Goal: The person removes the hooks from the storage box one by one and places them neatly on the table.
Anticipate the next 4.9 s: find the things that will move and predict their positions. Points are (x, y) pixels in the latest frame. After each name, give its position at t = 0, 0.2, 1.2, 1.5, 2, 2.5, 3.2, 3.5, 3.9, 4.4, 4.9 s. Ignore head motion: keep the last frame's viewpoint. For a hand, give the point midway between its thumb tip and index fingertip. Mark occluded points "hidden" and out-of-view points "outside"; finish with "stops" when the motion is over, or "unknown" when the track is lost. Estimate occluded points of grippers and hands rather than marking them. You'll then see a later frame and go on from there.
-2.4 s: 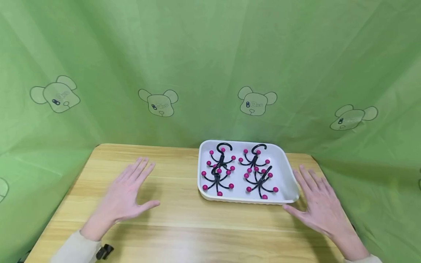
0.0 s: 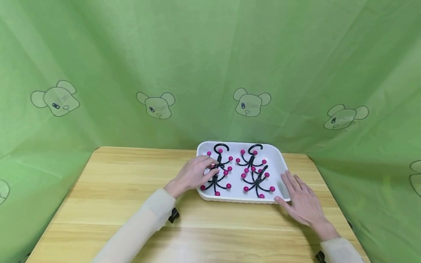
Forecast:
black multi-prong hook with pink ball tips: (215, 180) (215, 180) (214, 180) (214, 177) (210, 169) (199, 165) (175, 161) (174, 163) (176, 162) stops
left hand: (228, 167) (229, 166) (226, 165) (226, 161) (221, 153) (209, 148) (185, 145) (183, 147) (186, 147) (188, 145) (188, 144)

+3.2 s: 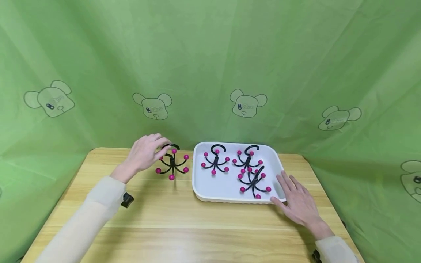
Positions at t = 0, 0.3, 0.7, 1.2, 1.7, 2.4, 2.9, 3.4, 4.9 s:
left hand: (182, 146) (180, 148) (183, 147) (185, 146) (185, 145) (197, 141) (215, 144) (226, 146) (228, 146)

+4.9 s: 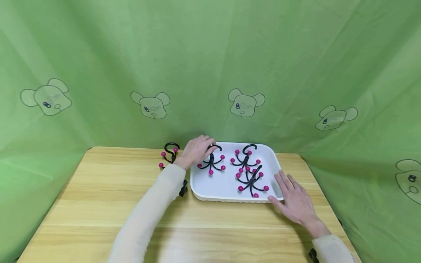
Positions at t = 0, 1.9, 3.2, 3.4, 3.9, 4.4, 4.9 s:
black multi-prong hook with pink ball tips: (211, 160) (192, 163) (148, 167) (145, 165) (143, 161) (144, 158) (142, 158)
left hand: (226, 146) (203, 147) (158, 151) (154, 149) (152, 146) (152, 142) (151, 142)

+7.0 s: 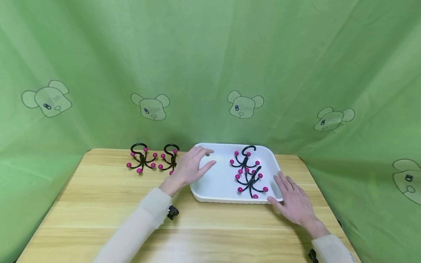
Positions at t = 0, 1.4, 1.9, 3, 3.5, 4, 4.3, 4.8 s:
black multi-prong hook with pink ball tips: (251, 182) (251, 182) (251, 182) (250, 183) (243, 181) (236, 177) (232, 173) (223, 173)
left hand: (224, 156) (265, 170) (267, 169) (264, 168) (258, 165) (251, 159) (247, 156) (239, 156)

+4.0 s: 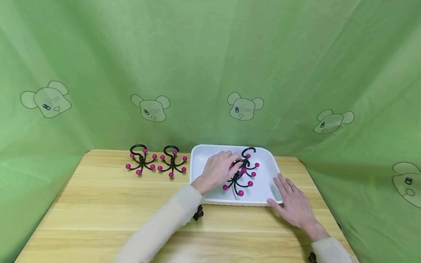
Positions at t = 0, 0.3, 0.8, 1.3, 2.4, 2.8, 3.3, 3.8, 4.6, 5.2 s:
black multi-prong hook with pink ball tips: (236, 178) (232, 174) (223, 175) (211, 177) (176, 185) (170, 189) (173, 194) stops
left hand: (251, 161) (247, 158) (238, 158) (226, 159) (187, 168) (180, 173) (182, 178) (181, 179) (189, 175) (216, 170)

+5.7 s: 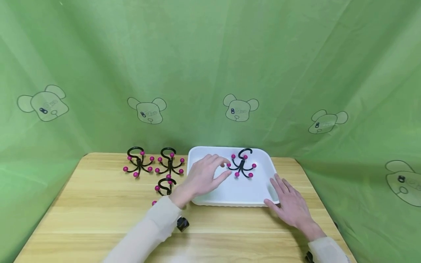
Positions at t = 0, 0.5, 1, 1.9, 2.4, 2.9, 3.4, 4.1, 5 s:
black multi-prong hook with pink ball tips: (241, 164) (241, 164) (241, 164) (241, 164) (242, 164) (242, 168) (241, 165) (239, 164) (226, 161)
left hand: (240, 167) (254, 161) (257, 153) (254, 149) (254, 151) (255, 153) (254, 150) (251, 149) (239, 143)

